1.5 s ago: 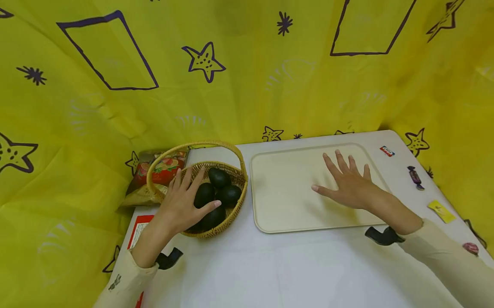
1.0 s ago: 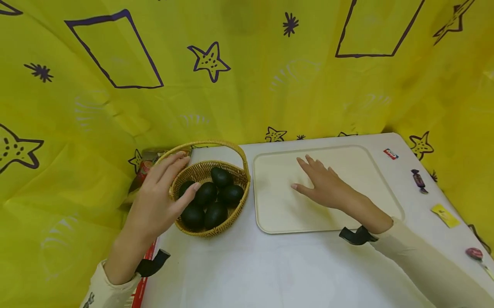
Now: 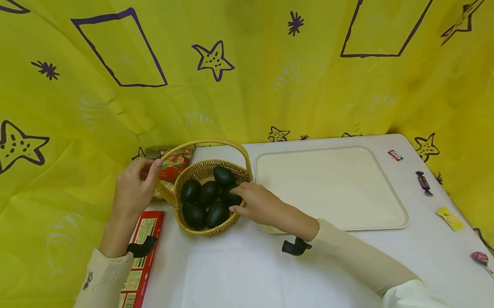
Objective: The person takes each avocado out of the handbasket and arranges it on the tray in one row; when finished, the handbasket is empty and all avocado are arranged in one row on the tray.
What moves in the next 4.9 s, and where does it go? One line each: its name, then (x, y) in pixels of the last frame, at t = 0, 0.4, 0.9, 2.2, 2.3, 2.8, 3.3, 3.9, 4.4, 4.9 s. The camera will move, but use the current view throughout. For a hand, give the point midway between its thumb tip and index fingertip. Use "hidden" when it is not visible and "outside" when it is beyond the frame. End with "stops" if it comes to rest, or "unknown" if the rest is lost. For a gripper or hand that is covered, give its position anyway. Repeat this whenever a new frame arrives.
dark green avocado: (218, 215) (218, 215) (215, 215) (214, 211) (214, 211) (215, 211) (220, 200) (266, 180) (276, 171) (265, 170)
right hand: (235, 201) (225, 199) (218, 213) (220, 221) (220, 221) (220, 219) (222, 203) (272, 182) (281, 173) (269, 174)

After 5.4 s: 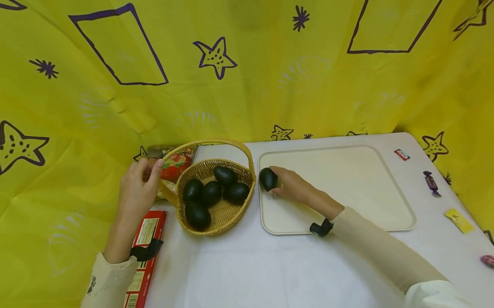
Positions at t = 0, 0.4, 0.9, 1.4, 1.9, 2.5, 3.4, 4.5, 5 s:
right hand: (273, 180) (271, 183) (273, 182) (263, 184) (231, 198) (200, 218) (204, 220) (202, 222) (199, 217)

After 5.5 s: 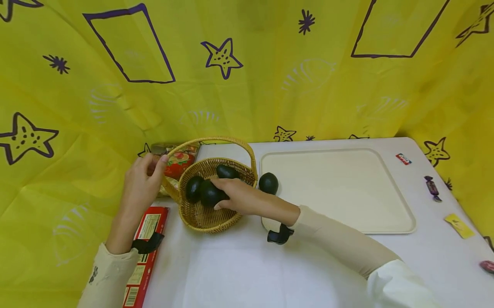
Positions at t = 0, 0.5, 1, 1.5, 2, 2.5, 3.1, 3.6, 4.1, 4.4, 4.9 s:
dark green avocado: (211, 193) (246, 190) (285, 176) (292, 179) (289, 183) stops
right hand: (215, 194) (253, 189) (290, 178) (296, 180) (294, 184) unknown

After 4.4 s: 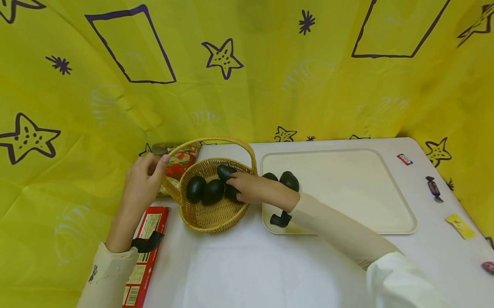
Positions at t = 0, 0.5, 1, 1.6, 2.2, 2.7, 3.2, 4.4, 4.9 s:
dark green avocado: (233, 192) (233, 195) (230, 198) (230, 200) (231, 200) (231, 200) (229, 192) (308, 176) (316, 183)
right hand: (235, 189) (238, 193) (229, 198) (233, 198) (233, 200) (234, 201) (233, 192) (315, 178) (322, 183)

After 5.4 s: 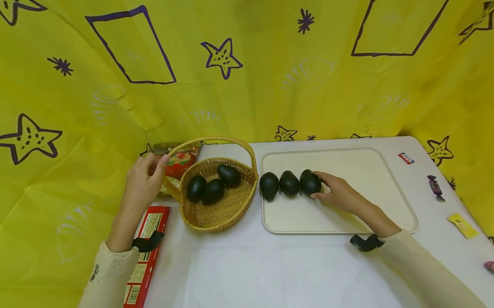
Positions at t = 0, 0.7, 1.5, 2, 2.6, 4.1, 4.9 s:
dark green avocado: (213, 192) (213, 192) (213, 192) (213, 192) (213, 192) (208, 197) (204, 207)
right hand: (316, 185) (318, 184) (320, 186) (317, 186) (299, 185) (217, 192) (208, 207)

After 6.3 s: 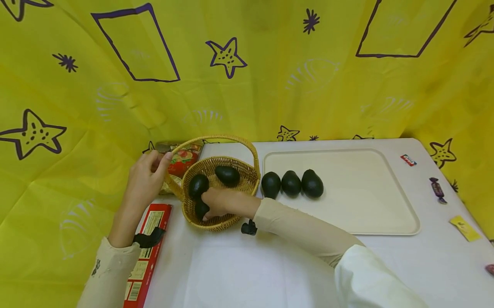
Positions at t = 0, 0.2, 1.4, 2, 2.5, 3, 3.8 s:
dark green avocado: (201, 210) (202, 210) (225, 191) (286, 177) (330, 171) (336, 180) (334, 184)
right hand: (209, 214) (208, 214) (229, 191) (291, 179) (335, 172) (340, 181) (338, 186)

